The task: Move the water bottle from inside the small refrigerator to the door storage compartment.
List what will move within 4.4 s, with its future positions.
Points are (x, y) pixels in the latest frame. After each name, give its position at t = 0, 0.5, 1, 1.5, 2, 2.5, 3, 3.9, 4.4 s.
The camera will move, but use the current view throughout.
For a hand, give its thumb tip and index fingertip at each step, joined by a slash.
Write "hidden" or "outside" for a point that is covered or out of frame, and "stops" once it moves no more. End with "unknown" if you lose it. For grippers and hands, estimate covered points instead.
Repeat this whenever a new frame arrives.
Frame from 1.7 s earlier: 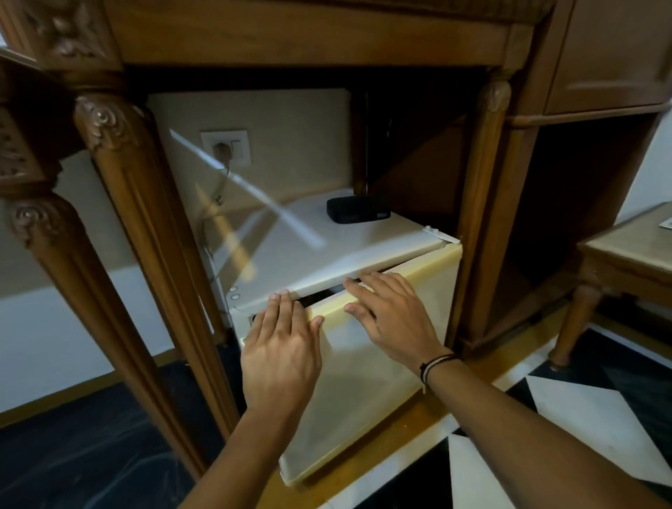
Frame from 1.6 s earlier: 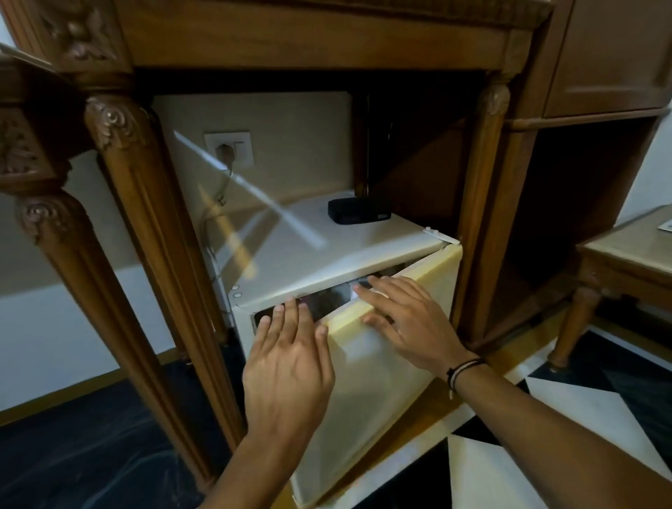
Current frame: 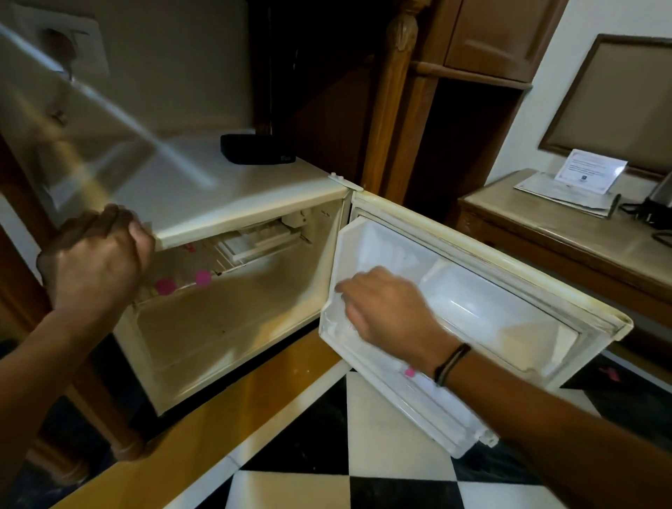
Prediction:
clear water bottle with pink cap: (420, 378) (386, 344) (362, 325) (338, 305) stops
clear water bottle with pink cap: (195, 262) (195, 262) (195, 262) (195, 262) (195, 262) (192, 265) (226, 261) (363, 320) (362, 324)
right hand: (352, 298)/(345, 290) (391, 374)/(397, 348) (387, 340)/(380, 308) (350, 292)/(342, 274) (343, 288)/(336, 271) (182, 276)/(202, 275) (262, 263)/(261, 244) (366, 283)/(361, 281) (369, 290)/(360, 285)

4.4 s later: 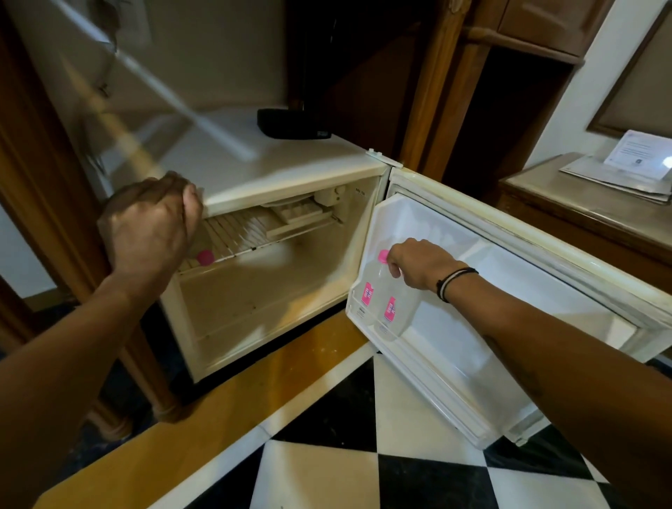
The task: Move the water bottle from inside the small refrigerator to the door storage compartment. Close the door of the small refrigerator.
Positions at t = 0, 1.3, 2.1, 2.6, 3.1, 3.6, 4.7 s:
cream mini fridge door: (494, 304) (494, 304) (494, 304) (494, 304) (494, 304) (494, 304) (472, 334)
clear water bottle with pink cap: (201, 247) (238, 238) (396, 296) (422, 311) (425, 321) (425, 325) (406, 331)
left hand: (188, 186)/(176, 193) (202, 186)/(181, 175) (201, 205)/(181, 161) (202, 198)/(180, 161) (198, 200)/(179, 163) (196, 201)/(180, 163) (203, 210)/(184, 184)
right hand: (408, 268)/(397, 264) (246, 252)/(244, 237) (387, 259)/(395, 244) (420, 263)/(415, 254) (430, 286)/(427, 266) (419, 284)/(421, 278) (408, 262)/(441, 210)

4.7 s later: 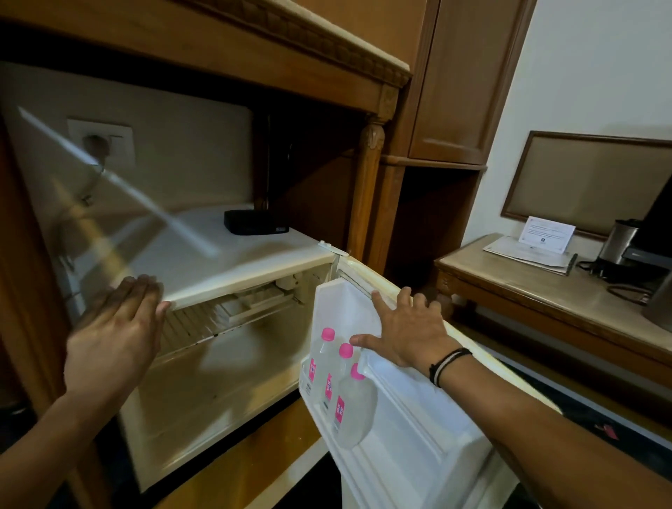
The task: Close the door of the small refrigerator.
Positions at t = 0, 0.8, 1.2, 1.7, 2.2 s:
cream mini fridge door: (410, 404) (262, 402) (253, 379) (251, 361) (252, 339)
left hand: (167, 306)/(152, 283) (164, 276)/(149, 244) (153, 265)/(150, 260) (184, 296)/(159, 263) (185, 287)/(154, 253)
right hand: (350, 340)/(377, 293) (270, 302)/(265, 284) (244, 287)/(242, 261) (228, 279)/(237, 250) (226, 283)/(243, 253)

